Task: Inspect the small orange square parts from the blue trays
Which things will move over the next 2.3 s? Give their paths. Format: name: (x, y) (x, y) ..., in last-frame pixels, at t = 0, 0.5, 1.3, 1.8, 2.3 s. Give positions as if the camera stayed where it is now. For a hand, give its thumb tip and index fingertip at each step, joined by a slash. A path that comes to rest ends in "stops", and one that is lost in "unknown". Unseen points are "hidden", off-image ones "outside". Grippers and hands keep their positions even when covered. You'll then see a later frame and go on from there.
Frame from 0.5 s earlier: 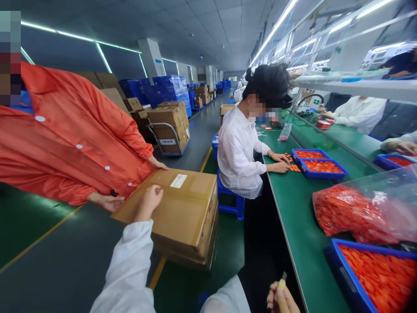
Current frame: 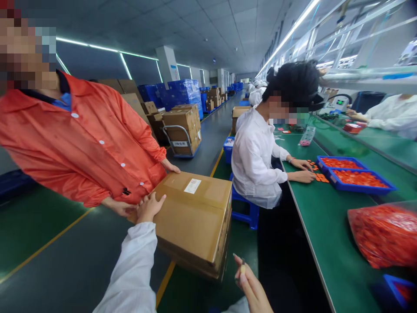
large taped cardboard box with white label: (189, 214) (187, 213) (198, 210) (192, 209) (191, 208)
small blade with yellowish handle: (242, 269) (234, 251) hidden hidden hidden
left hand: (162, 198)/(154, 194) (166, 197)/(159, 193) (274, 263)/(278, 270) (225, 204)/(222, 204) (222, 208)/(220, 207)
right hand: (241, 274)/(235, 281) (231, 257)/(224, 259) (279, 268)/(264, 282) (224, 247)/(230, 231) (212, 233)/(224, 217)

